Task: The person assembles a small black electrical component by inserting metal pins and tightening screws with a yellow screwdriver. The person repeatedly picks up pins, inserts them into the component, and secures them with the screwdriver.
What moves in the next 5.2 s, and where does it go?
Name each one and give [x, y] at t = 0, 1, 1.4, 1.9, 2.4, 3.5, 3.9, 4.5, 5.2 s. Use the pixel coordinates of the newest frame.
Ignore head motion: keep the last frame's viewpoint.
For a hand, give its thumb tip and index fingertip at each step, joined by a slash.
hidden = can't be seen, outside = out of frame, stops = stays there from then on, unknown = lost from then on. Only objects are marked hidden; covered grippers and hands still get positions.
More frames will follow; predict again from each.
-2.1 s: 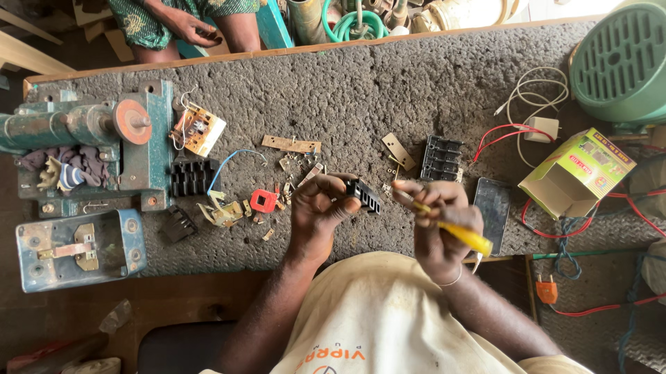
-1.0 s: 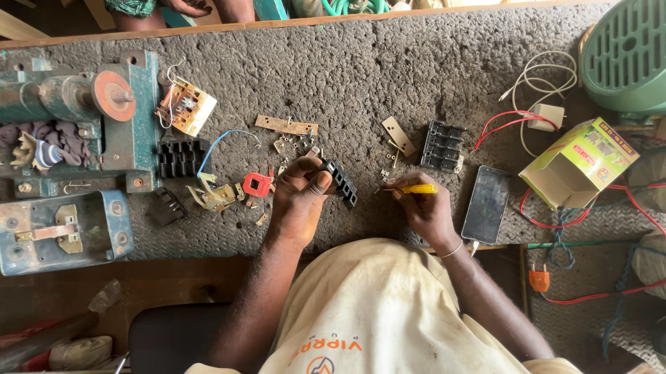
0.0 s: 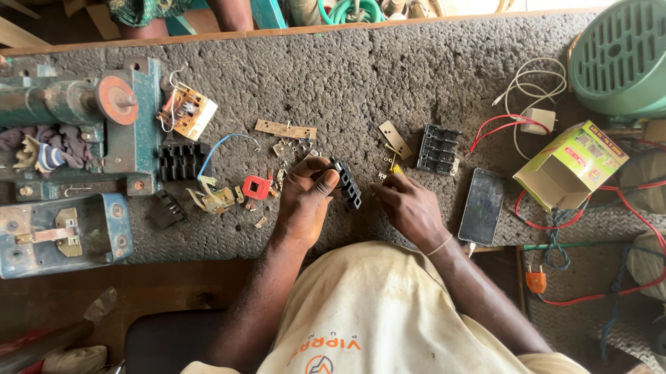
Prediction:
black slotted plastic component: [347, 185] [355, 192] [354, 197] [368, 196] [376, 204] stops
small metal pin: [381, 190] [379, 190] [390, 194] [393, 193] [389, 206] [388, 210] [387, 211] hidden hidden
left hand: [333, 177]/[329, 168] [344, 206]/[333, 189] [339, 220]/[327, 196] [349, 199]/[343, 180] [372, 221]/[363, 201] [379, 229]/[365, 209] [383, 230]/[366, 209] [388, 228]/[367, 209] [388, 228]/[366, 209]
right hand: [381, 201]/[372, 188] [384, 195]/[382, 189] [401, 197]/[404, 185] [403, 201]/[407, 194] [392, 213]/[403, 203] [390, 212]/[400, 206] stops

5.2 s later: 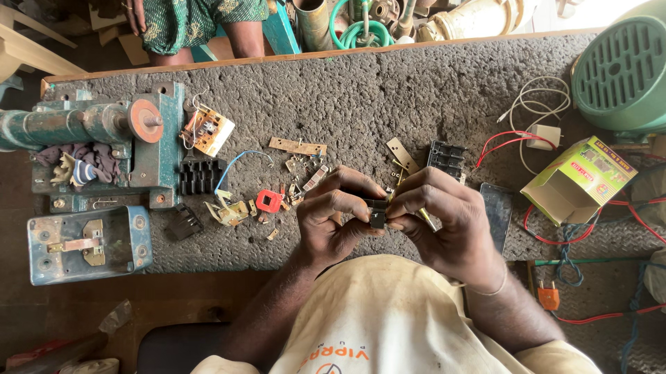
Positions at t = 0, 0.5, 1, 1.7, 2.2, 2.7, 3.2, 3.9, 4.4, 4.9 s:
black slotted plastic component: [377, 213] [379, 223] [374, 226] [368, 235] [373, 249] [375, 246] [379, 238] [375, 226] [376, 223] [376, 221]
yellow screwdriver: [414, 199] [414, 199] [411, 195] [498, 332] [465, 342] [474, 332] [472, 319] [461, 308] [466, 294] [474, 260]
left hand: [387, 231]/[366, 215] [383, 244]/[371, 226] [350, 235]/[346, 217] [353, 260]/[340, 245] [355, 272]/[345, 259] [363, 273]/[350, 253] [367, 270]/[354, 247] [358, 259]/[351, 231] [363, 256]/[357, 226] [370, 252]/[358, 224]
right hand: [388, 217]/[397, 211] [392, 235]/[403, 224] [415, 214]/[435, 206] [450, 310]/[471, 306] [417, 313]/[448, 313] [424, 306]/[446, 302] [423, 294]/[443, 291] [414, 273]/[439, 268] [403, 251]/[434, 249] [404, 241]/[437, 227]

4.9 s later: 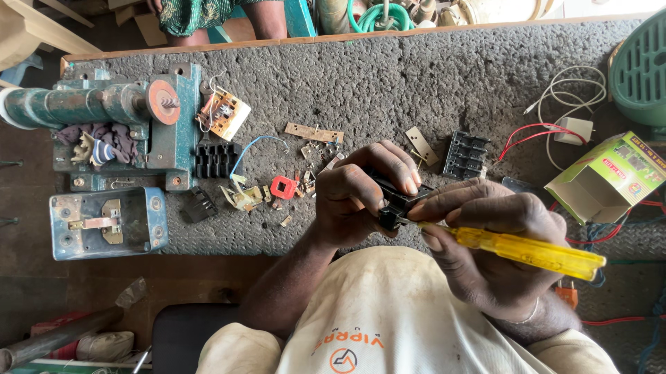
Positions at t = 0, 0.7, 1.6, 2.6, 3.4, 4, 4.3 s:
yellow screwdriver: [502, 244] [486, 225] [489, 244] [483, 247] [500, 240] [468, 243] [474, 245]
left hand: [391, 234]/[379, 207] [387, 222]/[394, 196] [381, 226]/[388, 197] [383, 223]/[390, 197] [382, 217]/[390, 194] [403, 222]/[379, 196] [408, 219]/[382, 199]
right hand: [428, 224]/[463, 210] [420, 208]/[451, 193] [437, 225]/[483, 207] [431, 224]/[472, 208] [454, 222]/[490, 208] [405, 217]/[416, 199] [411, 210]/[419, 197]

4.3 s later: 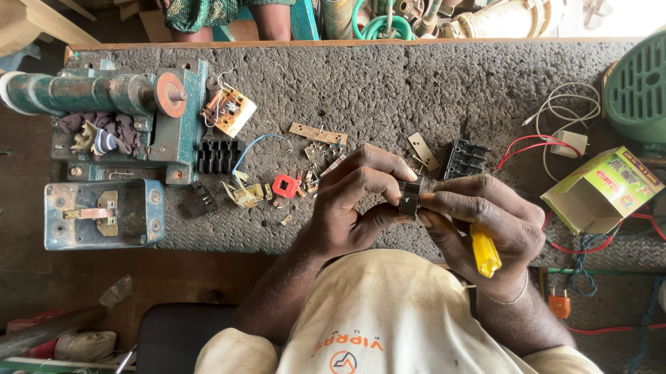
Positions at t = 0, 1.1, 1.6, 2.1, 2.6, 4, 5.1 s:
black slotted plastic component: [410, 197] [411, 205] [415, 201] [422, 204] [406, 201] [416, 207] [408, 205]
yellow screwdriver: [482, 243] [473, 249] [446, 251] [473, 250] [476, 260] [485, 229] [476, 265]
left hand: [417, 217]/[392, 196] [413, 221]/[397, 205] [417, 223]/[401, 202] [425, 223]/[406, 205] [411, 222]/[395, 205] [420, 225]/[406, 210] [420, 231]/[410, 211]
right hand: [419, 208]/[429, 195] [430, 207]/[435, 202] [434, 203]/[443, 199] [440, 212]/[447, 210] [425, 218]/[435, 214] [426, 220]/[439, 213] [433, 217]/[438, 220]

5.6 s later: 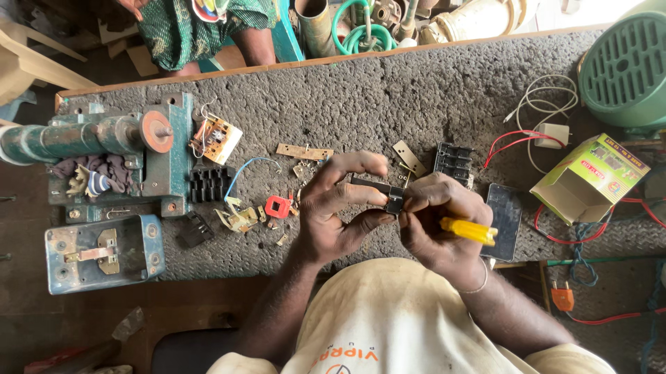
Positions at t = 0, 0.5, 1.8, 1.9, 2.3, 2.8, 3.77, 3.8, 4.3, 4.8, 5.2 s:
black slotted plastic component: [383, 194] [378, 189] [365, 190] [365, 191] [367, 187] [367, 189] [369, 205] [370, 205] [369, 204] [376, 210] [376, 210]
yellow screwdriver: [463, 229] [457, 241] [452, 228] [453, 230] [452, 219] [440, 190] [423, 195] [423, 195] [422, 195] [418, 206] [419, 197]
left hand: [397, 219]/[385, 198] [389, 232]/[375, 199] [378, 230]/[360, 206] [380, 231]/[362, 206] [390, 224]/[366, 204] [384, 204]/[366, 171] [385, 211]/[374, 189] [385, 212]/[375, 190] [386, 212]/[374, 193] [384, 209]/[380, 197] [376, 209]/[375, 196]
right hand: [399, 206]/[413, 202] [398, 214]/[404, 210] [388, 216]/[392, 199] [390, 216]/[392, 201] [393, 208]/[398, 201] [396, 194]/[393, 174] [397, 203]/[391, 200] [397, 203]/[391, 200] [395, 204]/[397, 202] [394, 208]/[398, 200] [392, 209]/[391, 203]

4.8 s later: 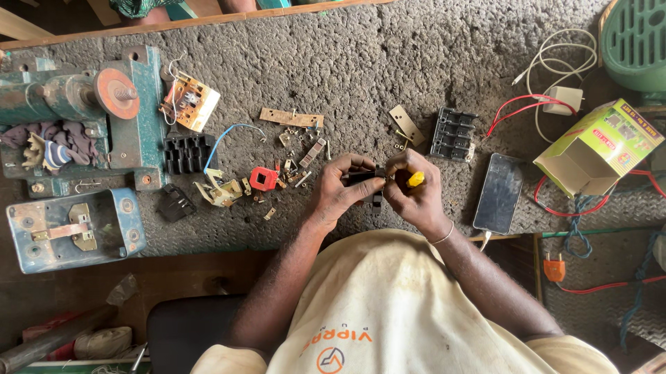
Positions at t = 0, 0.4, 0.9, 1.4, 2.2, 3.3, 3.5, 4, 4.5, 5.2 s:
black slotted plastic component: [369, 184] [370, 184] [367, 188] [366, 188] [361, 185] [355, 175] [356, 177] [359, 170] [374, 171] [355, 176]
yellow screwdriver: [415, 181] [416, 169] [421, 172] [406, 186] [411, 172] [423, 163] [423, 167] [423, 169] [433, 167] [433, 167]
left hand: [379, 183]/[374, 169] [370, 183]/[369, 168] [358, 175]/[364, 166] [361, 173]/[366, 169] [361, 178]/[366, 171] [370, 193]/[352, 154] [372, 197]/[357, 154] [358, 191]/[356, 145] [366, 191]/[365, 148] [359, 178]/[361, 154]
right hand: [389, 182]/[393, 174] [387, 182]/[386, 176] [387, 174]/[387, 172] [377, 177]/[376, 166] [382, 177]/[381, 172] [390, 167]/[389, 160] [388, 172]/[390, 167] [387, 178]/[387, 171] [397, 169]/[395, 163] [397, 167]/[395, 161]

